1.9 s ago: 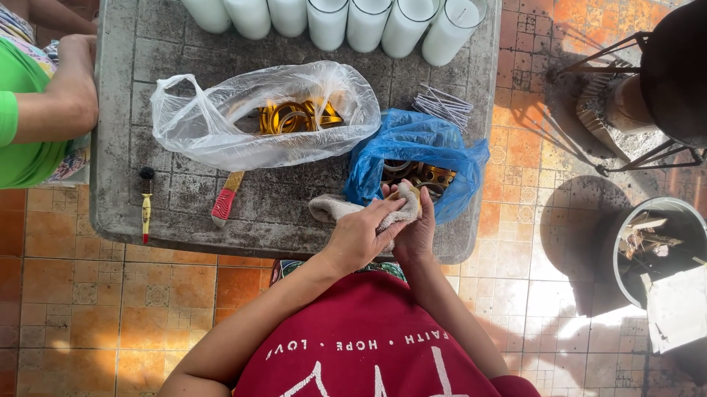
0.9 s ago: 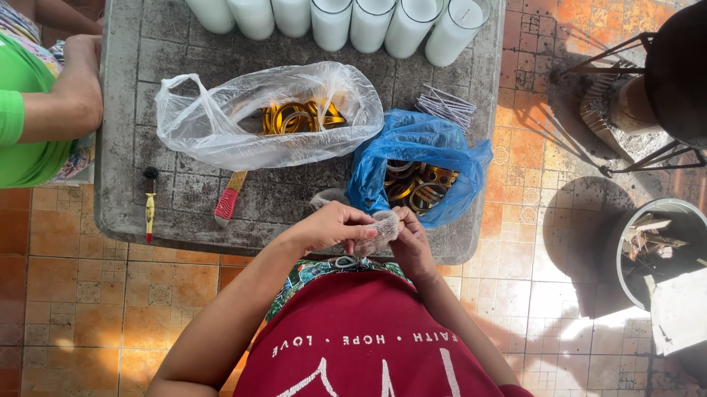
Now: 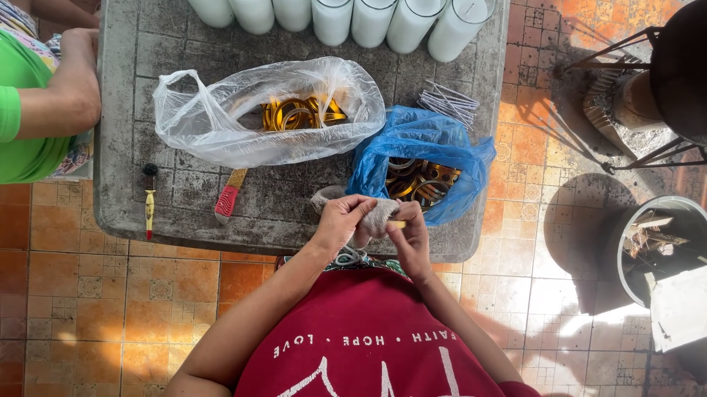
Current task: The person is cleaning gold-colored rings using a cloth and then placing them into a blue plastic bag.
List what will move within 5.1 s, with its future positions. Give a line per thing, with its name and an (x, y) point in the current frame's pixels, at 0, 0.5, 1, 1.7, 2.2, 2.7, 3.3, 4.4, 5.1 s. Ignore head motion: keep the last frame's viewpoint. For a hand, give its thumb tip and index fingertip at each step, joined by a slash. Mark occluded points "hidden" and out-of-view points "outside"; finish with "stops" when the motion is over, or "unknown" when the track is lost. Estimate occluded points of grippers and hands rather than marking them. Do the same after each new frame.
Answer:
beige cleaning cloth: (370, 216) (351, 198) (363, 227) (337, 213) (338, 212) (348, 206) (339, 199) (345, 205) (346, 209)
gold ring: (393, 224) (395, 216) (394, 221) (383, 218) (384, 216) (385, 214) (393, 218) (397, 223) (407, 219)
left hand: (375, 199)/(380, 201) (340, 171)/(353, 176) (382, 224)/(383, 230) (325, 189)/(339, 187) (377, 215)/(374, 225) (374, 209)/(374, 217) (382, 218)/(394, 206) (402, 211)/(399, 200) (396, 242)/(401, 228)
right hand: (390, 222)/(397, 225) (425, 213)/(419, 217) (412, 214)/(407, 221) (414, 209)/(411, 229) (403, 212)/(402, 226) (400, 208)/(400, 220) (418, 211)/(409, 221) (419, 214)/(418, 229) (441, 208)/(407, 194)

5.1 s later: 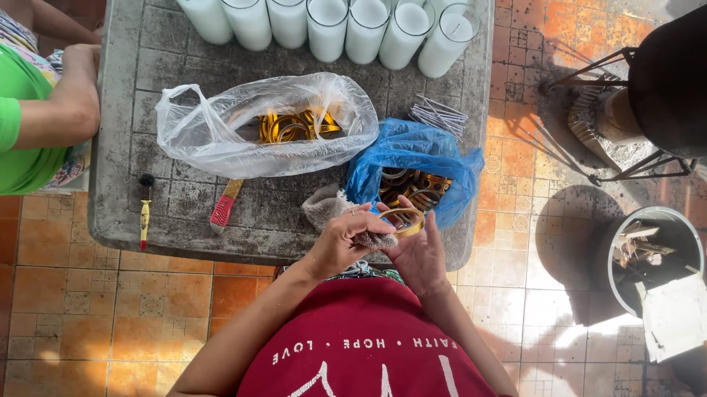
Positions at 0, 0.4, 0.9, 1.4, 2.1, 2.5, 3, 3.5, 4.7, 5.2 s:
beige cleaning cloth: (340, 213) (349, 220) (334, 209) (349, 230) (343, 224) (341, 217) (345, 229) (345, 222) (343, 218) (357, 228)
gold ring: (400, 223) (410, 227) (408, 232) (411, 222) (403, 221) (410, 225) (407, 224) (413, 236) hidden (423, 220)
left hand: (389, 245)/(393, 230) (350, 197)/(356, 182) (394, 220)/(398, 210) (414, 257)/(412, 253) (414, 243)/(416, 238) (414, 214)/(410, 209) (420, 252)/(422, 247) (413, 229)/(407, 222) (409, 220)/(408, 214) (371, 186)/(374, 187)
right hand: (432, 211)/(399, 199) (438, 224)/(419, 187) (432, 215)/(407, 196) (438, 212)/(418, 192) (442, 217)/(404, 194) (437, 227)/(419, 189) (437, 231)/(431, 189) (438, 235)/(408, 205) (432, 232)/(403, 206) (459, 214)/(426, 189)

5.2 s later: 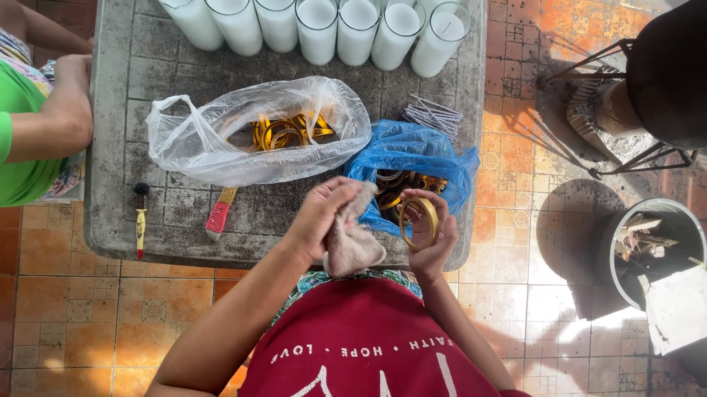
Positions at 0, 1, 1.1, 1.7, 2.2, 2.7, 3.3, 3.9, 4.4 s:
beige cleaning cloth: (350, 234) (364, 195) (352, 205) (350, 228) (348, 229) (321, 220) (330, 211) (320, 212) (312, 209)
gold ring: (418, 223) (415, 207) (411, 204) (386, 199) (385, 199) (383, 200) (393, 206) (374, 222) (379, 216)
left hand: (363, 191)/(366, 192) (377, 195)/(378, 187) (387, 199)/(378, 194) (372, 199)/(370, 209) (370, 201)/(368, 208) (380, 220)/(376, 216) (336, 192)/(331, 185) (371, 203)/(371, 198) (356, 218)/(354, 213)
right hand: (453, 215)/(420, 191) (445, 189)/(414, 174) (439, 188)/(413, 173) (407, 193)/(394, 179) (406, 193)/(393, 180) (404, 189)/(385, 180) (414, 188)/(383, 177) (392, 202)/(371, 206) (399, 192)/(371, 196)

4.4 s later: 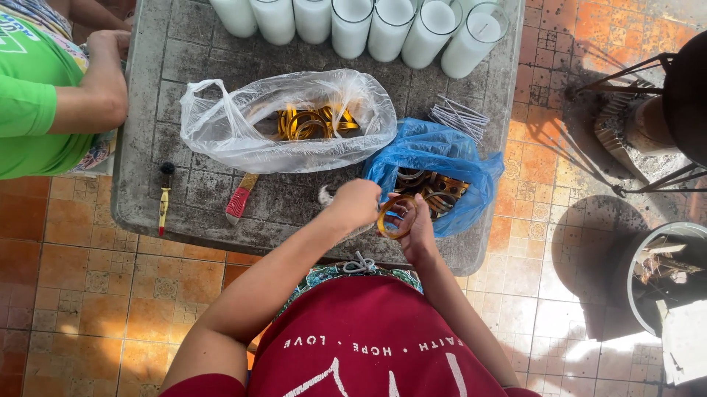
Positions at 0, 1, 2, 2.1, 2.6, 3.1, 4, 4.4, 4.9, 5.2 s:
beige cleaning cloth: (330, 203) (373, 185) (336, 217) (336, 227) (363, 215) (356, 210) (329, 217) (328, 207) (316, 206) (311, 214)
gold ring: (397, 216) (414, 206) (420, 211) (421, 210) (423, 214) (401, 224) (366, 194) (367, 194) (368, 195) (341, 191)
left hand: (374, 216)/(371, 211) (388, 177)/(395, 169) (400, 210)/(402, 203) (405, 221)/(403, 214) (382, 177)/(385, 174) (391, 261)/(389, 265) (331, 187)/(331, 185) (381, 202)/(383, 189) (310, 164)/(307, 162) (321, 186)/(313, 172)
right hand: (419, 194)/(391, 195) (439, 181)/(399, 181) (439, 210)/(423, 173) (440, 213)/(424, 175) (437, 195)/(406, 184) (423, 203)/(382, 198) (383, 208)/(378, 194) (373, 215)/(370, 204) (386, 204)/(380, 195) (364, 192)/(353, 185)

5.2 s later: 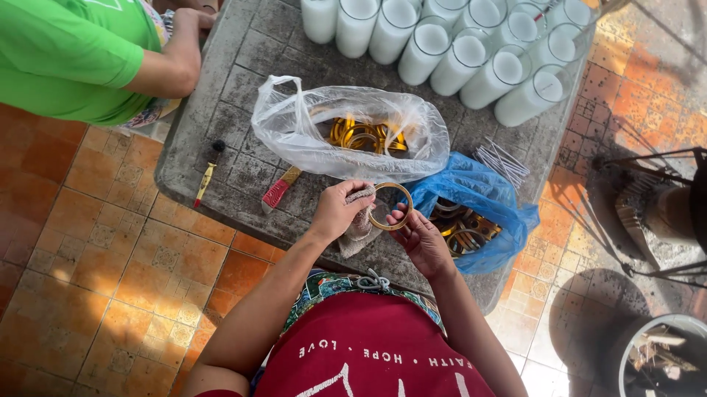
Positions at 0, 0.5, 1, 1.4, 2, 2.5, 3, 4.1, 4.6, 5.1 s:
beige cleaning cloth: (358, 222) (340, 218) (353, 219) (355, 224) (344, 228) stops
gold ring: (389, 206) (357, 203) (364, 216) (378, 232) (396, 237) (414, 240) (492, 234) (505, 245) (499, 247) (498, 247)
red and yellow utility knife: (279, 189) (279, 189) (279, 189) (279, 189) (270, 199) (376, 214) (435, 259) (394, 279) (386, 270) (385, 272)
left hand: (376, 198)/(371, 182) (326, 186)/(321, 180) (355, 196)/(359, 184) (362, 214)/(370, 208) (304, 179)/(297, 173) (388, 226)/(385, 214) (478, 241)/(465, 234) (468, 271)/(453, 271) (470, 255)/(450, 263) (471, 261)/(451, 266)
right hand: (412, 212)/(401, 204) (381, 208)/(370, 198) (389, 215)/(378, 210) (395, 215)/(381, 216) (406, 213)/(406, 225) (421, 216)/(421, 222) (540, 249)/(502, 207) (537, 255)/(524, 224) (533, 255)/(519, 226) (532, 253)/(517, 225)

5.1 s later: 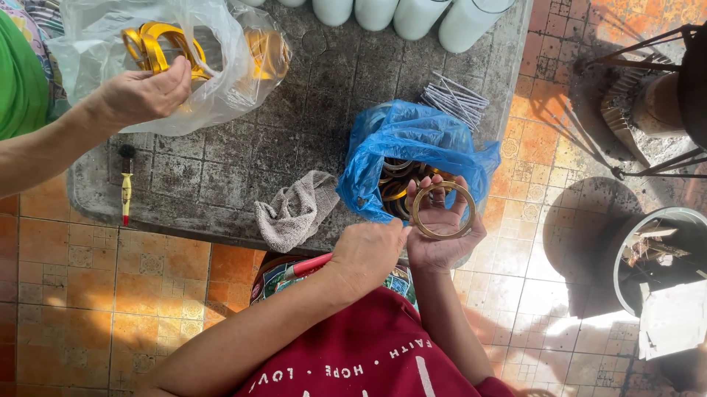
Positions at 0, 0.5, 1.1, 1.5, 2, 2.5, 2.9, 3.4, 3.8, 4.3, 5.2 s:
gold ring: (443, 210) (436, 211) (427, 214) (427, 216) (425, 217) (407, 203) (423, 206) (421, 201) (420, 200) (417, 204) (405, 207)
red and yellow utility knife: (327, 260) (322, 260) (313, 256) (318, 269) (315, 271) (352, 253) (308, 242) (311, 249) (311, 251) (311, 256) (290, 225)
left hand: (412, 234)/(394, 241) (405, 227)/(388, 237) (390, 227)/(375, 235) (397, 239)/(381, 246) (396, 241)/(379, 247) (394, 204)/(388, 212) (391, 202)/(371, 219) (392, 223)/(373, 231) (391, 225)/(373, 234) (388, 219)/(369, 231) (372, 175)/(357, 199)
right hand: (478, 211)/(461, 180) (470, 210)/(450, 180) (458, 204)/(428, 180) (457, 204)/(426, 180) (458, 206)/(426, 182) (458, 200)/(417, 175) (465, 196)/(425, 173) (458, 191)/(423, 170) (455, 190)/(422, 171) (449, 189)/(416, 171) (436, 189)/(398, 177)

